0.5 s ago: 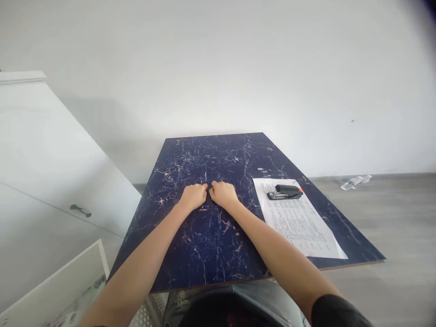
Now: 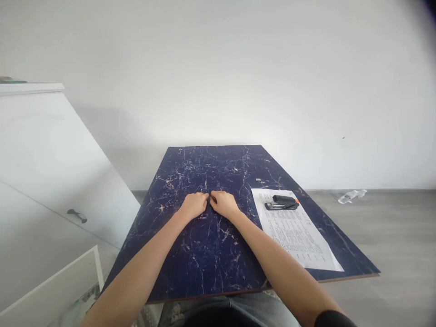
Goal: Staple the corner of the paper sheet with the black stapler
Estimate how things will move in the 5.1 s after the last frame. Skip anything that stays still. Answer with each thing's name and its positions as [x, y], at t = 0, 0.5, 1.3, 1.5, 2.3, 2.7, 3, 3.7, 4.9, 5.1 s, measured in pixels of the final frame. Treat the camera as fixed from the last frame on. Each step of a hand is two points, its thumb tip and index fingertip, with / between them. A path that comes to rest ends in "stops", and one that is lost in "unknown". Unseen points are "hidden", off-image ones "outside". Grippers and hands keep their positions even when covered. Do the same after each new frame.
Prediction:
black stapler: [281, 203] [281, 203] [259, 204] [220, 205] [197, 201] [197, 201] [197, 201] [189, 202] stops
printed paper sheet: [293, 228] [293, 228] [268, 229] [225, 232] [197, 226] [197, 226] [197, 226] [189, 228] stops
small strip of staples: [258, 180] [258, 180] [258, 180] [258, 180] [258, 180] [195, 178] [190, 180] stops
left hand: [206, 200]/[207, 201] [209, 202]/[209, 205] [204, 193]/[208, 197] [171, 181]/[177, 182] [157, 188]/[162, 189] [156, 188]/[162, 189] [156, 187]/[162, 189] [154, 189]/[160, 187] [158, 189]/[163, 189] [160, 189]/[164, 190]
right hand: [214, 199]/[215, 202] [265, 195]/[266, 193] [259, 208]/[257, 196] [219, 209]/[220, 198] [261, 182]/[257, 181] [196, 179]/[195, 176] [192, 179]/[192, 176] [196, 209]/[196, 193] [264, 187]/[266, 189] [265, 188]/[267, 190]

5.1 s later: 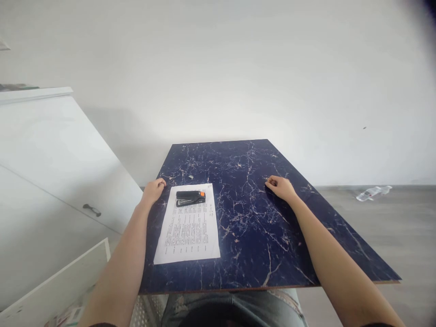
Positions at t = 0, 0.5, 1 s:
black stapler: [191, 198] [191, 198] [225, 198]
printed paper sheet: [189, 223] [187, 222] [229, 220]
left hand: [162, 186]/[166, 186] [184, 211]/[190, 189] [224, 211]/[219, 195]
right hand: [268, 184]/[271, 186] [210, 200]/[208, 183] [232, 199]/[228, 194]

